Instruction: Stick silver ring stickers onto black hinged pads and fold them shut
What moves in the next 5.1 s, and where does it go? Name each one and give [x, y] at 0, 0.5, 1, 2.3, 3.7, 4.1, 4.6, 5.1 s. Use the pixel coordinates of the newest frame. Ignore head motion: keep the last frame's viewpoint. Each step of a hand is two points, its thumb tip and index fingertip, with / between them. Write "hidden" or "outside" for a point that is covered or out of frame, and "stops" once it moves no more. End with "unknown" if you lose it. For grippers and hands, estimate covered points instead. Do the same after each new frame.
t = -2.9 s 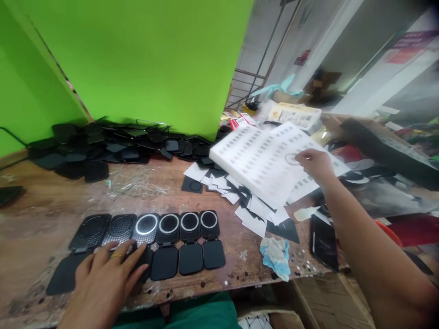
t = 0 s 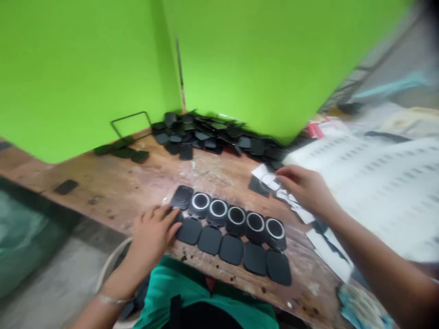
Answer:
silver ring sticker: [272, 180] [182, 195] stops
black cover sticker with circle: hidden hidden hidden [265, 170] [223, 225] [220, 229] [257, 200] [209, 249]
black cover sticker with circle: hidden hidden hidden hidden [219, 251] [219, 254] [222, 248] [228, 241]
white backing paper: hidden hidden hidden hidden hidden hidden [230, 215] [261, 221]
left hand: [175, 220]/[178, 210] [177, 225]/[178, 213] [177, 226]/[179, 212] [223, 236]/[224, 232] [217, 225]/[216, 222] [217, 229]/[218, 225] [215, 225]/[214, 222] [247, 229]/[241, 229]
right hand: [278, 178]/[277, 178] [187, 188]/[185, 190] [192, 186]/[187, 189] [279, 175]/[273, 176] [224, 222]/[217, 228] [222, 227]/[215, 234] [270, 196]/[268, 203] [247, 258]/[232, 255]

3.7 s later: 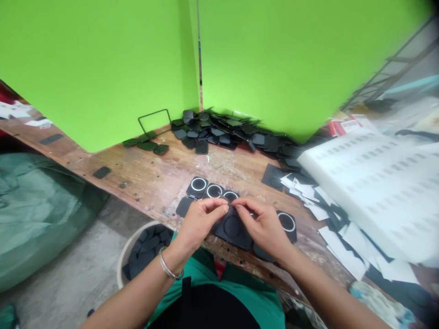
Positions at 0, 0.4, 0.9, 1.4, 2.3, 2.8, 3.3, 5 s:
black cover sticker with circle: [237, 208] [234, 211] [269, 191] [224, 226] [198, 239] [193, 248] [199, 254] hidden
black cover sticker with circle: [233, 229] [232, 232] [235, 228] [241, 223] [251, 214] [241, 235] [242, 239] outside
white backing paper: hidden hidden [243, 201] [273, 208] [250, 191] [224, 199] [221, 206] hidden
left hand: [231, 207]/[230, 206] [232, 211]/[232, 208] [229, 208]/[228, 207] [259, 213]/[253, 215] [246, 220]/[241, 218] [238, 218]/[240, 216] [242, 223]/[243, 224] unknown
right hand: [238, 205]/[231, 210] [236, 209]/[230, 215] [283, 187]/[281, 194] [259, 233]/[245, 229] [257, 205]/[255, 203] [246, 216]/[238, 217] [250, 221]/[245, 230] outside

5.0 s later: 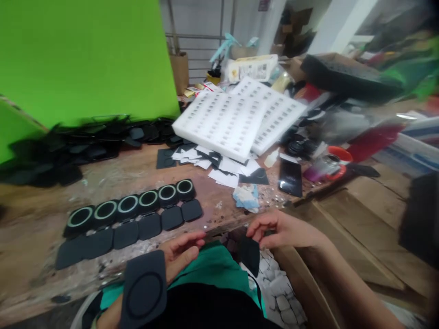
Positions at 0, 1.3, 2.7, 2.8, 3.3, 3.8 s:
black hinged pad: [75, 237] [81, 242] [118, 253] [117, 253] [114, 255] [113, 254]
black cover sticker with circle: hidden [65, 279] [55, 294] [54, 294] [51, 295] [49, 297]
black cover sticker with circle: [250, 253] [110, 207] [119, 227] stops
right hand: [257, 250]/[247, 240] [108, 204]/[132, 207] [119, 218]/[145, 217] [120, 219]/[145, 217] [120, 221]/[144, 219] [116, 223]/[140, 222]

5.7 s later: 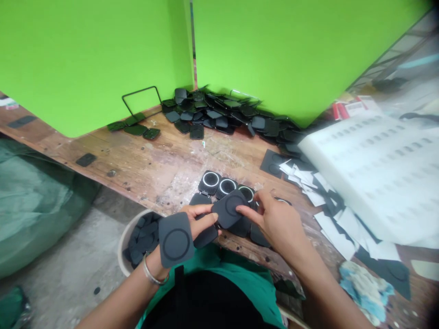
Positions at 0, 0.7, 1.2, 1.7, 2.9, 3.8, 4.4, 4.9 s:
silver ring sticker: [211, 179] [211, 179] [211, 179] [211, 179] [211, 179] [211, 179] [211, 179] [209, 192]
black hinged pad: [215, 223] [118, 219] [100, 227] [88, 233] [160, 190] stops
black hinged pad: [206, 194] [206, 194] [206, 194] [206, 194] [206, 194] [206, 194] [203, 193] [194, 208]
black cover sticker with circle: [176, 239] [53, 250] [53, 263] [53, 272] [192, 221] [183, 218] [226, 197] [225, 200]
black cover sticker with circle: [230, 208] [137, 199] [111, 209] [90, 218] [175, 176] stops
left hand: [222, 215]/[228, 212] [122, 215]/[131, 207] unknown
right hand: [236, 208]/[252, 206] [234, 203]/[232, 214] [214, 238]/[216, 243] [216, 239]/[216, 245] [206, 227]/[209, 239] [198, 226]/[204, 246] [237, 193]/[241, 201] [234, 195]/[242, 199]

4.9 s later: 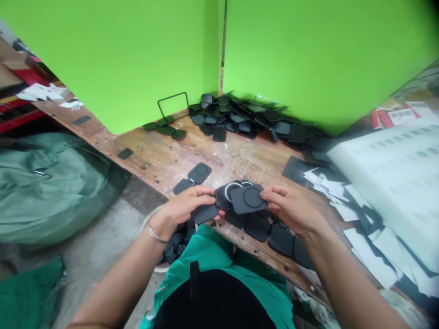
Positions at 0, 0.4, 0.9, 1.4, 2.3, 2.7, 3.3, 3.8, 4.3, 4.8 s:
black hinged pad: [217, 204] [223, 217] [224, 220] [225, 221] [224, 225] [223, 227] [227, 224] [188, 180] [182, 171] [181, 173]
black cover sticker with circle: [248, 199] [242, 209] [242, 211] [242, 212] [240, 216] [239, 216] [240, 214] [195, 168] [189, 164] [189, 165]
left hand: [220, 201]/[224, 201] [226, 215]/[234, 211] [227, 218]/[236, 215] [230, 217]/[236, 216] [233, 219]/[238, 217] [231, 221]/[237, 220] [230, 218]/[237, 214] [189, 176]/[189, 173] [187, 170]/[186, 162] [244, 208]/[245, 204]
right hand: [258, 194]/[266, 200] [250, 202]/[257, 207] [248, 204]/[254, 209] [249, 206]/[258, 211] [252, 210]/[258, 218] [252, 209]/[258, 218] [239, 201]/[249, 210] [265, 191]/[263, 205] [295, 202]/[293, 214] [296, 178]/[295, 172]

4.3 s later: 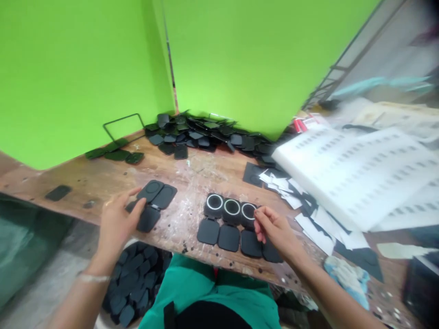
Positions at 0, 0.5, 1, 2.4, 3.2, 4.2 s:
black cover sticker with circle: hidden hidden hidden [192, 221] [191, 240] [181, 270]
black cover sticker with white backing: [254, 175] [254, 175] [251, 154] [183, 210] [190, 206] [208, 218]
left hand: [147, 200]/[146, 191] [212, 226]/[214, 221] [218, 218]/[218, 216] [195, 227]/[198, 217] [186, 211]/[193, 216] [210, 225]/[208, 225]
right hand: [254, 208]/[256, 219] [255, 184]/[254, 178] [269, 157]/[262, 156] [201, 214]/[200, 214] [213, 253]/[198, 256] [216, 223]/[208, 222]

